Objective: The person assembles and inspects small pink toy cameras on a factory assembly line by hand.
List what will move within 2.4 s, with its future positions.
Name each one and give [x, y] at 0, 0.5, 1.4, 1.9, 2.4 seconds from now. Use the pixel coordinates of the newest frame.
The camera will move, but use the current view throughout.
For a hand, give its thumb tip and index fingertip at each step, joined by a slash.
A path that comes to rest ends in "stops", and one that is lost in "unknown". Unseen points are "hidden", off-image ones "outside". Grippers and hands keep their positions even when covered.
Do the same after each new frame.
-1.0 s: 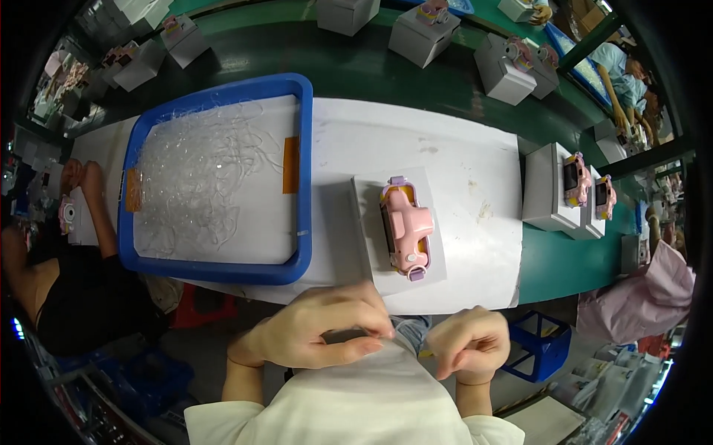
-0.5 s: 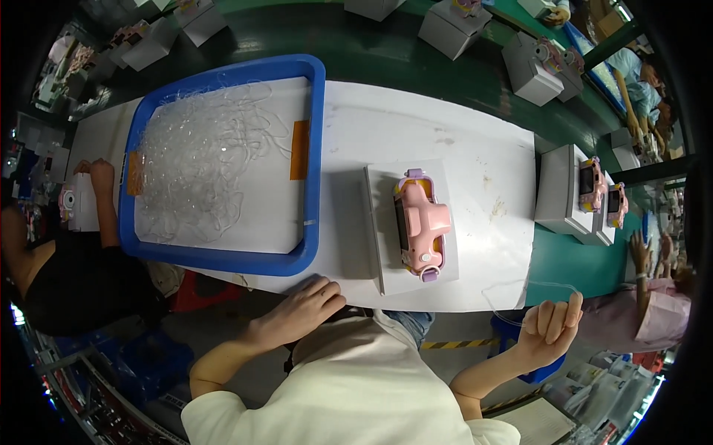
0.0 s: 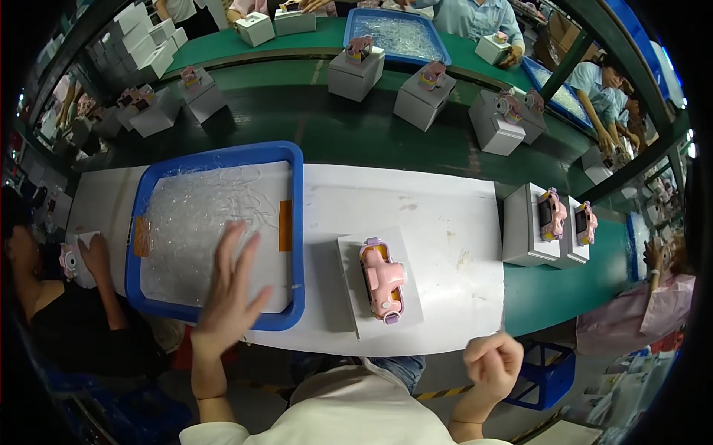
pink toy camera: [382, 279] [382, 279] [382, 279] [403, 321] [410, 294]
white cardboard box: [379, 283] [379, 283] [379, 283] [396, 316] [400, 295]
clear plastic loop: [453, 362] [402, 404] [514, 346] hidden hidden
left hand: [270, 289]/[260, 236] [364, 407]/[328, 399] [352, 254]/[355, 229] [340, 334]/[344, 340] [328, 292]/[348, 288]
right hand: [478, 353]/[472, 358] [445, 401]/[451, 410] [543, 342]/[532, 360] [455, 282]/[446, 291] [445, 238]/[436, 249]

